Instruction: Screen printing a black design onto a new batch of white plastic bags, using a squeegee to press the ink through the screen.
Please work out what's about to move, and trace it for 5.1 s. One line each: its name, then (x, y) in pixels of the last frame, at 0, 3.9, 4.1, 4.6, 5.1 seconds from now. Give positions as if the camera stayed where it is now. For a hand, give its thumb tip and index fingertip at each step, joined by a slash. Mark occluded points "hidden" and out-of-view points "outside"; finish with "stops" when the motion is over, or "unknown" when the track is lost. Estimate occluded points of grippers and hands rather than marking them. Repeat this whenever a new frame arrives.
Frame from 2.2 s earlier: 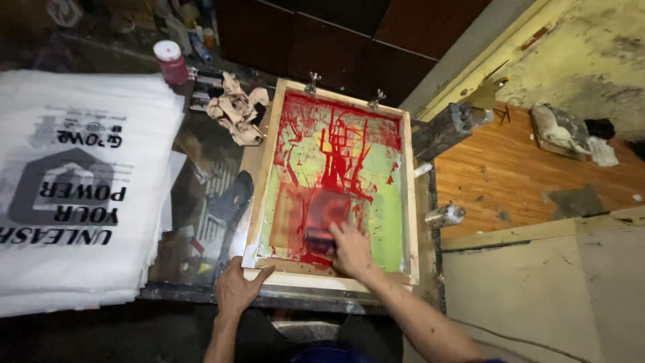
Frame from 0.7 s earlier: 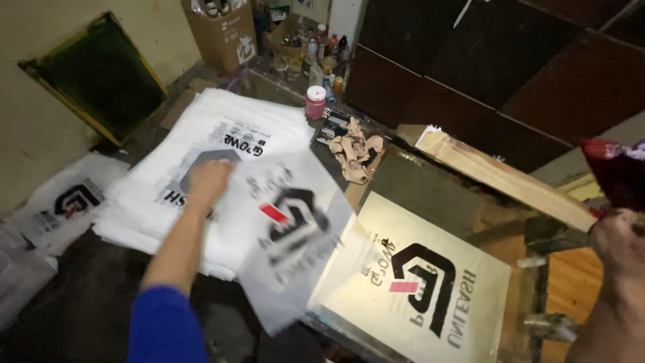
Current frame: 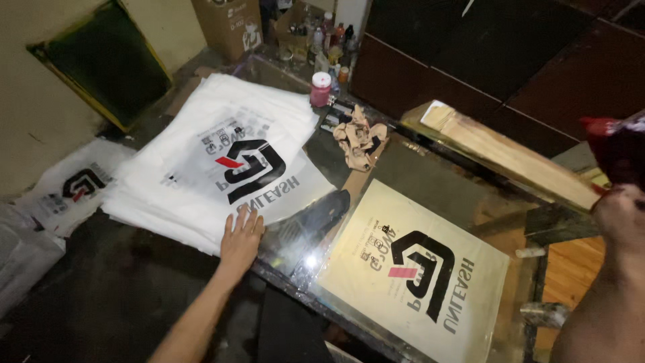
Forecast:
wooden screen printing frame: (509, 161) hidden (558, 142) (561, 143) (441, 226)
red ink-stained squeegee: (617, 149) hidden (630, 122) (639, 125) (438, 258)
left hand: (259, 230)/(259, 218) (463, 346)/(457, 310) (467, 347)/(460, 311) (467, 341)/(460, 306) (354, 276)/(329, 257)

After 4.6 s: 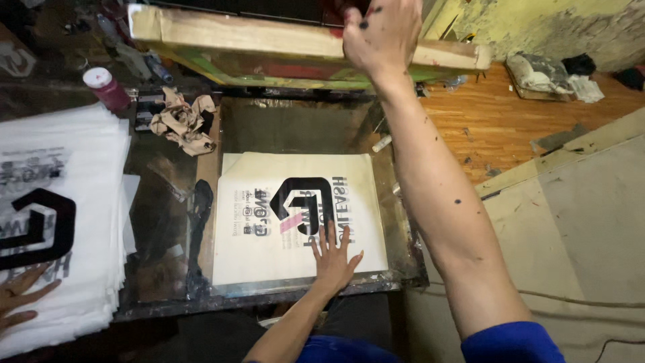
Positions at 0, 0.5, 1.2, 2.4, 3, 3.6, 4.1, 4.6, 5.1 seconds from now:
wooden screen printing frame: (307, 52) (296, 170) (293, 170) (299, 116) (320, 110) (327, 91) (327, 97) (311, 94) (306, 93)
red ink-stained squeegee: (348, 8) (305, 200) (290, 236) (329, 78) (335, 51) (336, 26) (339, 35) (329, 37) (327, 29)
white plastic bag with logo: (298, 217) hidden hidden (297, 219) (88, 269) (88, 269) hidden hidden hidden
white plastic bag with logo: (45, 224) (45, 224) (45, 224) (45, 224) (45, 224) (30, 240) (248, 241) (301, 216) (298, 215)
left hand: (359, 252)/(344, 226) (244, 262)/(215, 259) (248, 269)/(219, 276) (208, 234)/(209, 238) (236, 271)/(230, 238) (124, 299)/(116, 270) (279, 240)/(261, 216) (320, 230)/(294, 201) (315, 231)/(288, 202)
right hand: (354, 16)/(363, 7) (312, 212)/(309, 188) (306, 238)/(293, 219) (350, 118)/(348, 69) (360, 98)/(355, 48) (358, 77)/(359, 21) (357, 82)/(360, 17) (355, 79)/(348, 29) (348, 82)/(347, 25)

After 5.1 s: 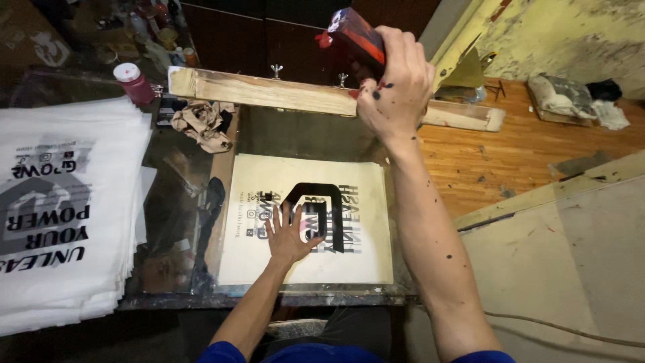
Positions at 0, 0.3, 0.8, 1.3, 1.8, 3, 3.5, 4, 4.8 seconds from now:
wooden screen printing frame: (328, 101) (334, 102) (312, 174) (309, 178) (299, 178) hidden hidden (335, 77) (350, 67)
red ink-stained squeegee: (355, 40) (357, 49) (308, 184) (297, 240) (298, 226) hidden hidden (396, 13) (379, 25)
white plastic bag with logo: (307, 220) (310, 218) hidden hidden hidden (159, 206) (79, 137) stops
white plastic bag with logo: (52, 212) (52, 212) (52, 212) (52, 212) (52, 212) (52, 212) (52, 212) (66, 267) (281, 226)
left hand: (323, 237)/(299, 205) (322, 232)/(297, 203) (250, 266)/(228, 270) (250, 270)/(224, 268) (251, 263)/(229, 269) (38, 169)/(43, 159) (70, 251)/(28, 220) (112, 264)/(117, 276) (319, 274)/(317, 243)
right hand: (371, 93)/(375, 38) (372, 101)/(375, 53) (325, 193)/(312, 184) (308, 246)/(303, 226) (313, 231)/(310, 207) unknown

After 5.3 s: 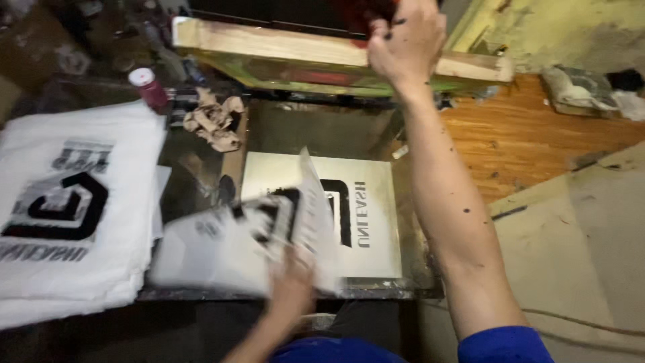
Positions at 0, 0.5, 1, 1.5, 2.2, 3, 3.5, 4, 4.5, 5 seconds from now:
wooden screen printing frame: (341, 58) (335, 68) (323, 68) (321, 66) (311, 132) (312, 174) (312, 165) (317, 110) (331, 98) (345, 87)
red ink-stained squeegee: (365, 14) (360, 15) (358, 18) (355, 18) (348, 124) (317, 173) (329, 228) (355, 71) (359, 41) (363, 28)
white plastic bag with logo: (260, 230) (304, 235) (317, 216) (316, 214) (317, 222) (317, 222) (317, 222) (317, 217) (122, 221) (122, 221)
white plastic bag with logo: (66, 207) (66, 207) (66, 207) (66, 207) (66, 207) (66, 207) (66, 207) (66, 207) (66, 207) (84, 213)
left hand: (305, 284)/(308, 262) (337, 251)/(332, 225) (344, 235)/(345, 212) (344, 234)/(345, 210) (291, 218)/(279, 204) (264, 268)/(237, 268) (254, 244)/(234, 248) (240, 219)/(237, 217) (200, 204)/(208, 193) (164, 273)/(147, 246)
right hand: (379, 30)/(392, 3) (379, 44)/(388, 3) (376, 43)/(384, 4) (374, 42)/outside (358, 138)/(359, 117) (322, 180)/(324, 166) (343, 236)/(338, 216) (372, 107)/(370, 63) (380, 85)/(379, 33) (383, 74)/(385, 24)

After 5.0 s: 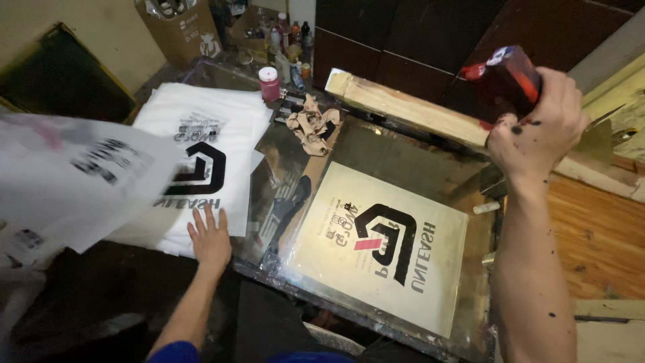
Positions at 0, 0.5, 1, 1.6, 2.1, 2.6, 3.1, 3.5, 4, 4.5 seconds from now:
wooden screen printing frame: (464, 129) (464, 134) (450, 124) (450, 126) (402, 182) (387, 195) (388, 194) (384, 196) (396, 184) (457, 136)
red ink-stained squeegee: (504, 81) (513, 85) (498, 83) (498, 83) (412, 222) (376, 220) (386, 240) (371, 216) (406, 241) (510, 97)
white plastic bag with logo: (200, 166) (351, 237) (378, 238) (371, 255) (364, 270) (364, 270) (364, 270) (364, 270) (364, 270) (381, 243)
left hand: (230, 237)/(226, 210) (357, 251)/(339, 221) (353, 259)/(336, 218) unknown
right hand: (509, 127)/(530, 82) (512, 128)/(536, 76) (502, 128)/(524, 78) (503, 125)/(525, 79) (429, 231)/(431, 204) (394, 237)/(386, 220) (392, 256)/(396, 234) (386, 236)/(381, 214) (411, 260)/(418, 240) (515, 126)/(521, 96)

